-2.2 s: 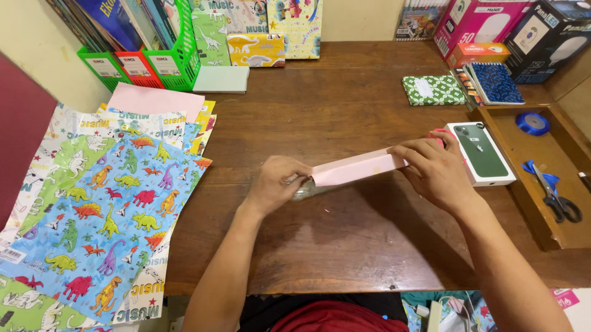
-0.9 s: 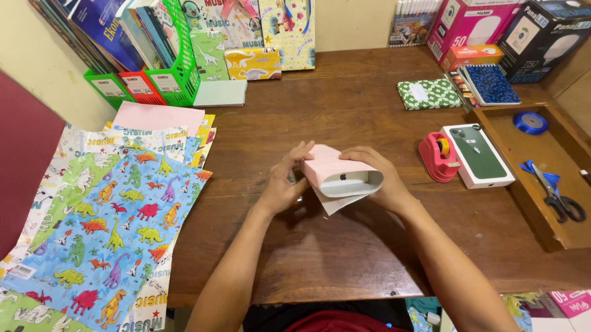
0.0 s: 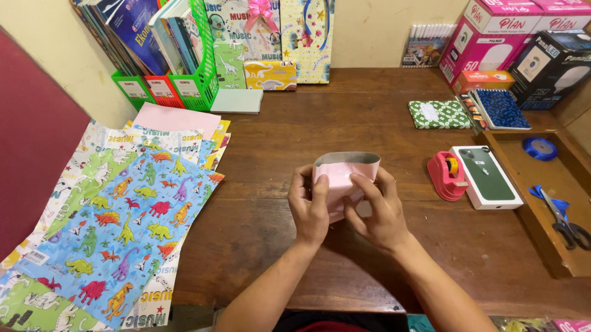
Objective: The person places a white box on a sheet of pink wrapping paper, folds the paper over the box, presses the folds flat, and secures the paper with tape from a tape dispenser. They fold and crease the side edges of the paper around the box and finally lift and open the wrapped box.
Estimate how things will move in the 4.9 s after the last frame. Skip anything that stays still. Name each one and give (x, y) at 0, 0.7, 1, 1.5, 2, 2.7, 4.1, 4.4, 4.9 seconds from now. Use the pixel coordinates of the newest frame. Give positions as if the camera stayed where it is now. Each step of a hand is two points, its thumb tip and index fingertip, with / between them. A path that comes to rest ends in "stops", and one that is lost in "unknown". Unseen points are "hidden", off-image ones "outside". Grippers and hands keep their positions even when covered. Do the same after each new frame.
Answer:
box wrapped in pink paper: (342, 186) (341, 163) (340, 165) (348, 164) (349, 167) (347, 167) (365, 185) (362, 180) (359, 176)
left hand: (324, 176)/(322, 170) (325, 152)/(324, 150) (322, 153)/(326, 147) (342, 153)/(342, 151) (328, 162)/(329, 143) (345, 154)/(339, 159) (375, 181)/(372, 173) (374, 186)/(374, 162) (370, 166)/(366, 140)
right hand: (347, 200)/(356, 174) (355, 154)/(350, 148) (356, 152)/(350, 146) (367, 152)/(363, 132) (370, 162)/(365, 150) (366, 162)/(364, 140) (380, 197)/(393, 195) (380, 186)/(389, 187) (386, 177)/(385, 178)

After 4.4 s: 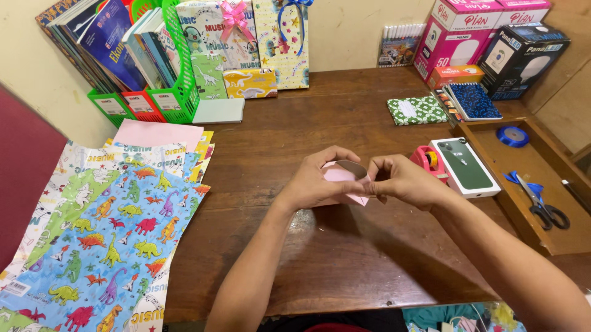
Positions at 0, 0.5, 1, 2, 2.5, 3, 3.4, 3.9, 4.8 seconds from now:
box wrapped in pink paper: (344, 183) (341, 179) (346, 177) (361, 181) (365, 174) (365, 177) (363, 183) (348, 195) (348, 193)
left hand: (356, 187)/(354, 164) (350, 168)/(345, 143) (355, 167)/(343, 144) (370, 170)/(353, 142) (351, 161)/(346, 154) (363, 183)/(355, 164) (351, 188)/(359, 177) (343, 193)/(341, 181) (343, 184)/(335, 183)
right hand: (362, 187)/(370, 187) (367, 178)/(366, 178) (364, 167)/(362, 169) (378, 170)/(372, 175) (387, 169)/(379, 172) (386, 169)/(382, 174) (379, 172)/(378, 179) (363, 186)/(361, 192) (351, 157)/(344, 172)

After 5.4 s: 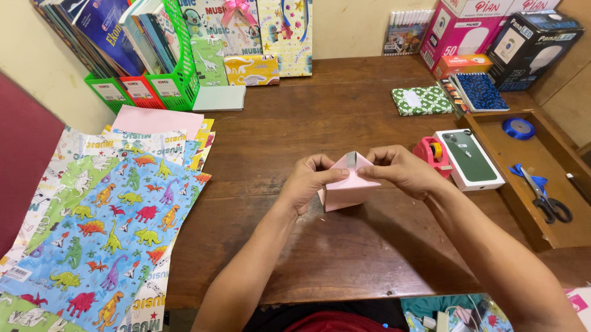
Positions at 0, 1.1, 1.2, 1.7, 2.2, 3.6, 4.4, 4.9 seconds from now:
box wrapped in pink paper: (347, 185) (348, 184) (348, 184) (348, 183) (351, 179) (332, 147) (323, 163) (323, 162)
left hand: (344, 173)/(336, 171) (337, 166)/(337, 164) (338, 166)/(339, 164) (334, 164)/(338, 159) (343, 181)/(342, 169) (329, 184)/(323, 168) (325, 202)/(322, 191) (322, 200)/(321, 193)
right hand: (362, 171)/(364, 175) (364, 166)/(364, 167) (364, 168)/(362, 163) (372, 188)/(364, 164) (375, 177)/(367, 166) (350, 189)/(355, 168) (335, 204)/(339, 193) (337, 198)/(339, 190)

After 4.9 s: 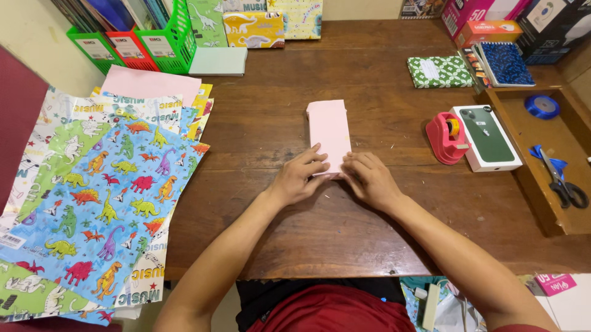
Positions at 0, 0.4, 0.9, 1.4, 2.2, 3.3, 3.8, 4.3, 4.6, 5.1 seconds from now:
right hand: (343, 175)/(345, 167) (346, 177)/(344, 169) (347, 177)/(344, 172) (344, 177)/(342, 172) (340, 175)/(342, 169) (351, 172)/(346, 166) (422, 143)/(423, 132) (458, 139)/(460, 140) (467, 137)/(461, 141) (473, 153)/(466, 166)

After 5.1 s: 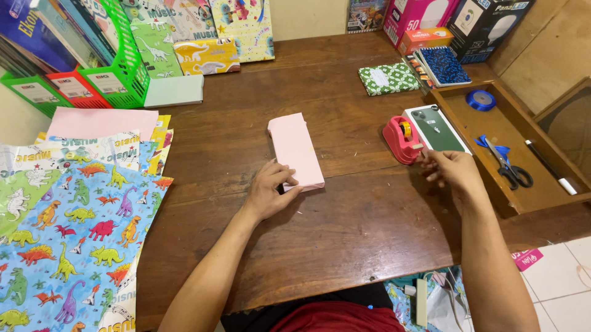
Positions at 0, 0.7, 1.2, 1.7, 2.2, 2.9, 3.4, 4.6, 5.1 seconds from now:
right hand: (429, 152)/(425, 164) (421, 151)/(416, 144) (420, 150)/(418, 143) (419, 151)/(417, 143) (416, 161)/(417, 140) (335, 189)/(331, 186) (307, 193)/(305, 183) (303, 186)/(304, 180) (301, 181)/(303, 163)

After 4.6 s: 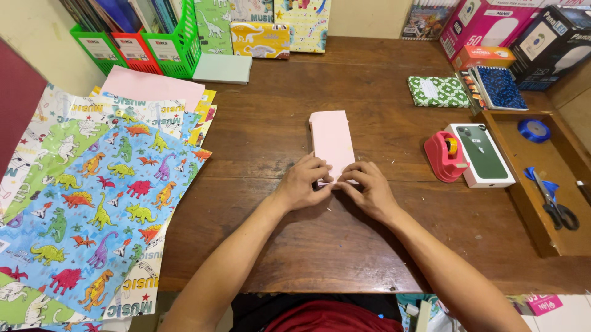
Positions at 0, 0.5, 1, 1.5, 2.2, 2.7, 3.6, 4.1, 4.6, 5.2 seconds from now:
box wrapped in pink paper: (332, 147) (333, 147) (337, 149) (336, 149) (332, 146) (319, 147) (345, 127) (338, 129) (309, 138) (302, 142)
left hand: (332, 186)/(327, 179) (336, 186)/(329, 178) (339, 188)/(342, 181) (340, 188)/(339, 181) (343, 185)/(339, 178) (289, 150)/(266, 135) (309, 114)/(306, 124) (305, 127)/(296, 123) (270, 131)/(264, 121) (266, 136)/(259, 124)
right hand: (340, 186)/(343, 179) (338, 180)/(344, 162) (358, 157)/(364, 142) (360, 169)/(359, 160) (348, 174)/(352, 163) (359, 171)/(367, 149) (387, 147)/(389, 141) (369, 160)/(376, 153) (336, 176)/(333, 162) (330, 180)/(327, 165)

